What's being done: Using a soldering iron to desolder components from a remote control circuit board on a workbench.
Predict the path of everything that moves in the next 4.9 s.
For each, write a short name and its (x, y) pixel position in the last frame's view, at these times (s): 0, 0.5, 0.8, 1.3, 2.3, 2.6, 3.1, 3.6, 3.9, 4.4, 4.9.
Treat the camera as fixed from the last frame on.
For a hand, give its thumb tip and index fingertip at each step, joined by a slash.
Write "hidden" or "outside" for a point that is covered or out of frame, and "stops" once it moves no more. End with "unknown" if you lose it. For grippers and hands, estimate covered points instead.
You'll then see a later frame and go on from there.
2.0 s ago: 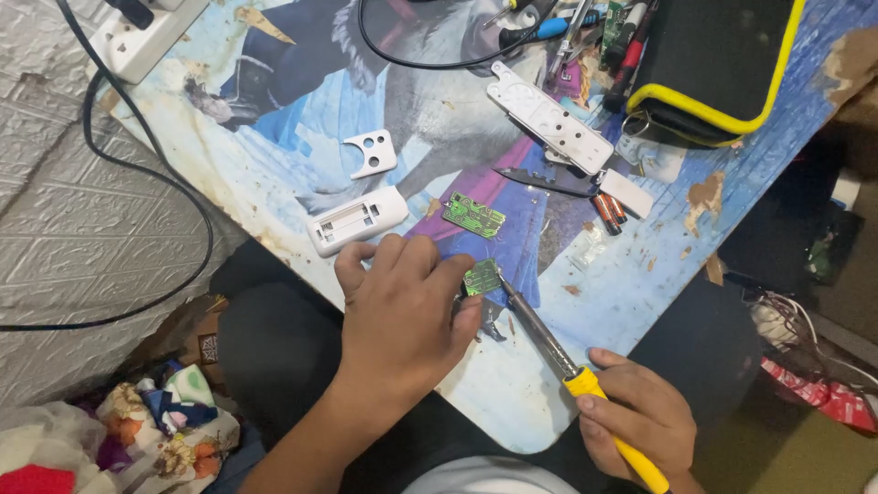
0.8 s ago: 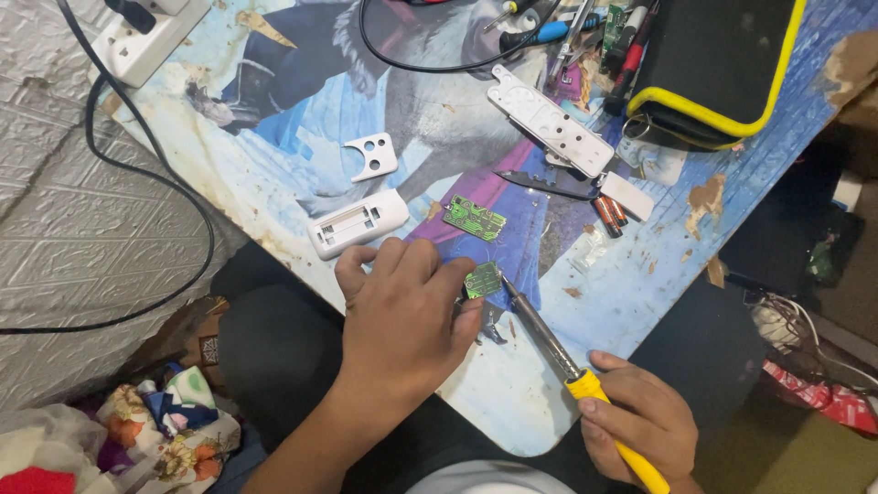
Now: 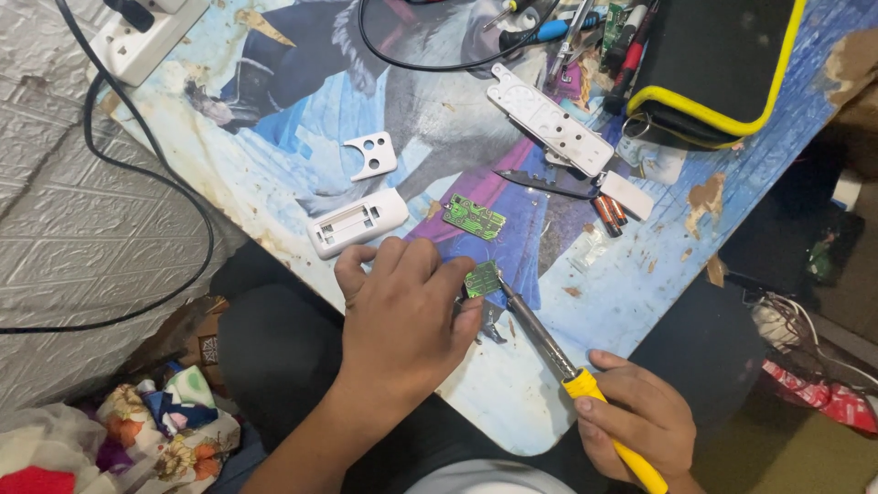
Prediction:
yellow-handled soldering iron: (580, 384) (587, 384) (595, 384) (617, 378) (590, 381) (585, 379) (577, 376) stops
left hand: (472, 303)/(469, 271) (473, 299)/(469, 267) (472, 299)/(474, 268) (474, 303)/(473, 269) (472, 284)/(459, 284) (474, 288)/(470, 288) (476, 277)/(466, 298) stops
right hand: (589, 419)/(581, 402) (592, 418)/(585, 400) (601, 414)/(589, 399) (621, 414)/(628, 389) (599, 414)/(604, 390) (591, 411)/(599, 384) (582, 406)/(587, 383) (577, 405)/(583, 381) stops

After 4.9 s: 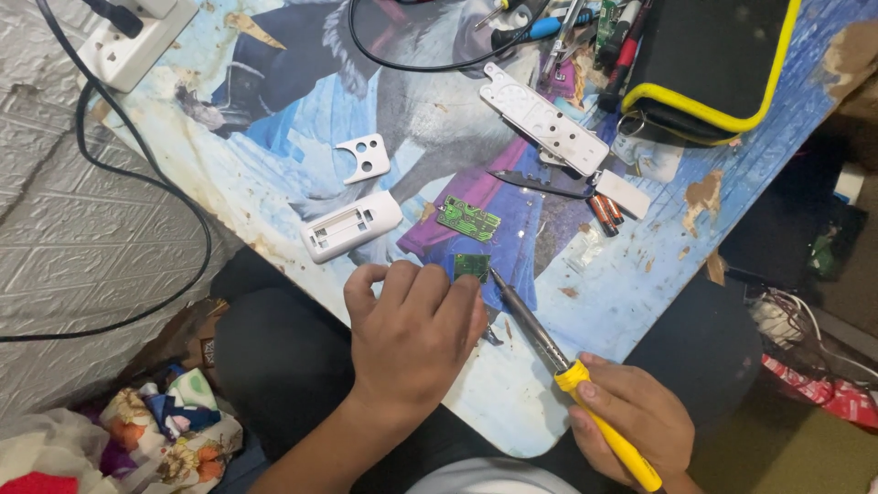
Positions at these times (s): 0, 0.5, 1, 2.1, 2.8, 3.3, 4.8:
right hand: (575, 409)/(580, 381) (571, 411)/(578, 383) (569, 408)/(577, 381) (567, 410)/(573, 384) (565, 411)/(567, 389) (559, 411)/(563, 391) (556, 407)/(561, 390)

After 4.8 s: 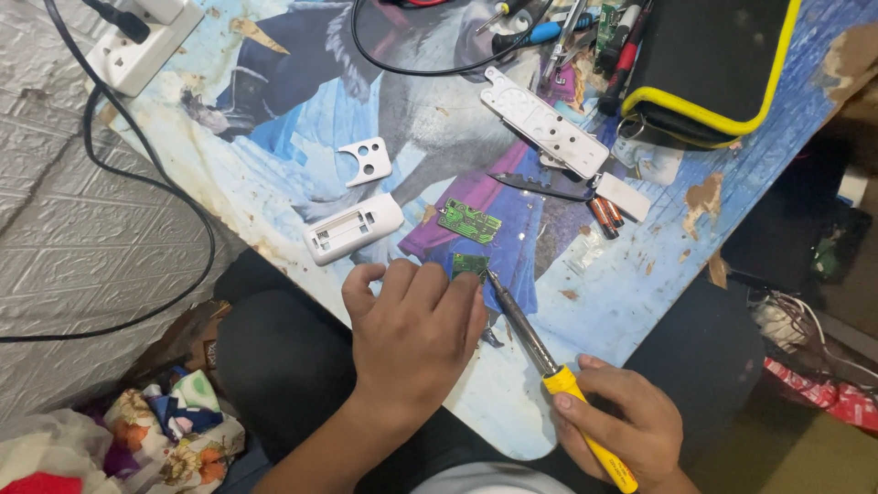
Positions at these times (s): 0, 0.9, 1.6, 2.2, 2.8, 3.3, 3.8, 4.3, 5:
yellow-handled soldering iron: (560, 381) (559, 380) (563, 380) (560, 380) (562, 378) (559, 379) (568, 377) (576, 383) (622, 368)
left hand: (474, 279)/(466, 293) (474, 279)/(467, 291) (454, 276)/(464, 301) (462, 279)/(466, 301) (460, 277)/(464, 299) (465, 276)/(463, 301) (446, 275)/(443, 276) (472, 297)/(462, 254) (475, 291)/(462, 269)
right hand: (556, 409)/(560, 392) (558, 411)/(561, 392) (562, 411)/(569, 386) (562, 412)/(568, 390) (565, 411)/(569, 388) (559, 412)/(567, 387) (569, 410)/(574, 387) (575, 410)/(582, 392) (642, 403)/(647, 369)

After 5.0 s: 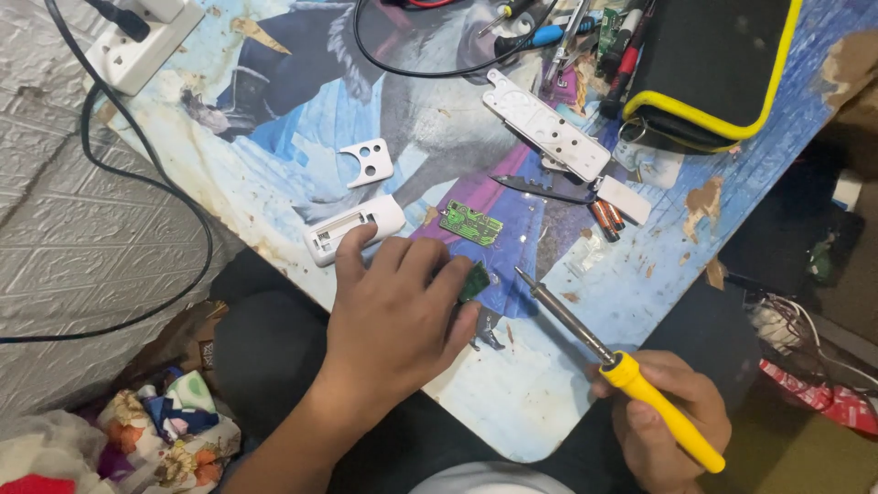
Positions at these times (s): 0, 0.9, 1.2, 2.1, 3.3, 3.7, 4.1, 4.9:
yellow-handled soldering iron: (620, 370) (583, 376) stops
right hand: (640, 406)/(645, 371) (595, 404)/(605, 384) (593, 405)/(604, 383) (587, 406)/(599, 383) (586, 408)/(598, 388) (583, 407)/(598, 384) stops

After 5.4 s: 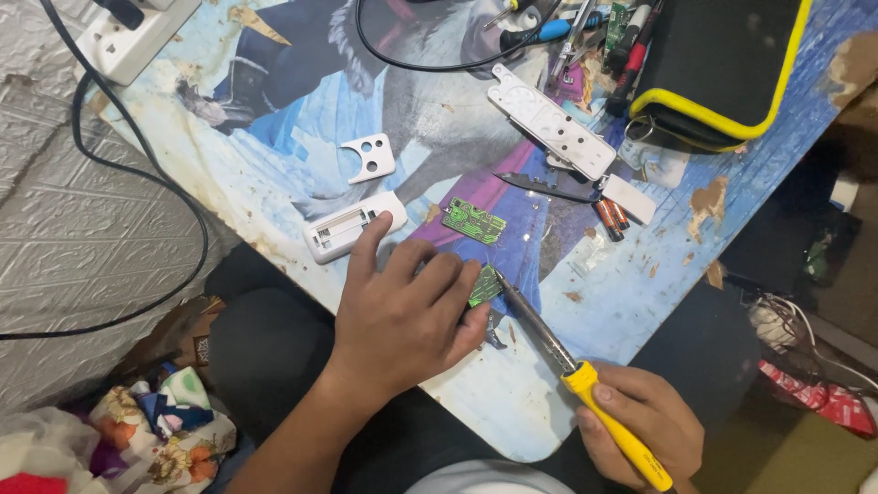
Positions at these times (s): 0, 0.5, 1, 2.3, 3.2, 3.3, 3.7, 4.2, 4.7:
yellow-handled soldering iron: (580, 379) (585, 380) (586, 386) (593, 385) stops
right hand: (580, 406)/(597, 380) (587, 407)/(602, 386) (588, 414)/(597, 392) (601, 413)/(613, 392) (594, 411)/(607, 388) (600, 413)/(612, 392) stops

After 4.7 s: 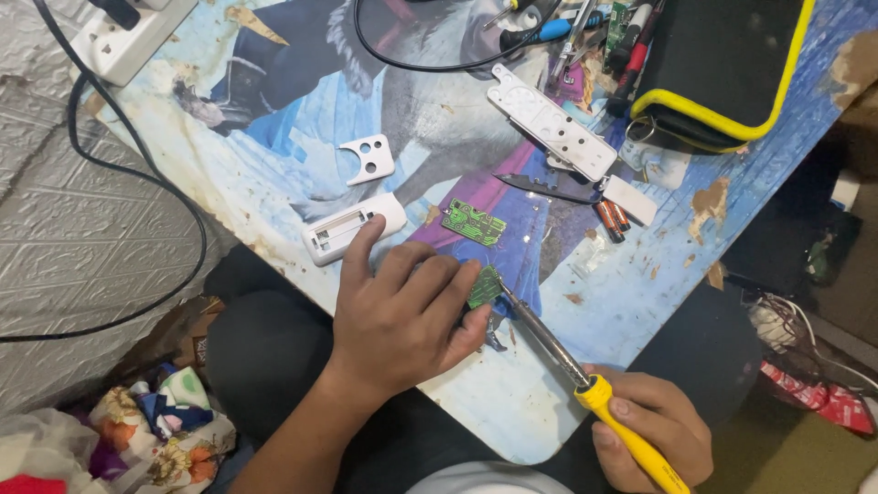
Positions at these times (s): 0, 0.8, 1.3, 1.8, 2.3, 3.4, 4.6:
yellow-handled soldering iron: (594, 392) (591, 390) (597, 387) (595, 394) (599, 391) (665, 256) (230, 86)
left hand: (488, 302)/(474, 271) (488, 303)/(475, 270) (489, 301)/(475, 270) (489, 301)/(473, 267) (488, 299)/(475, 266) (478, 290)/(465, 255) (155, 223)/(159, 166)
right hand: (602, 419)/(609, 399) (600, 418)/(608, 396) (601, 413)/(614, 391) (603, 423)/(611, 401) (606, 420)/(614, 398) (625, 321)/(660, 277) (398, 367)/(380, 327)

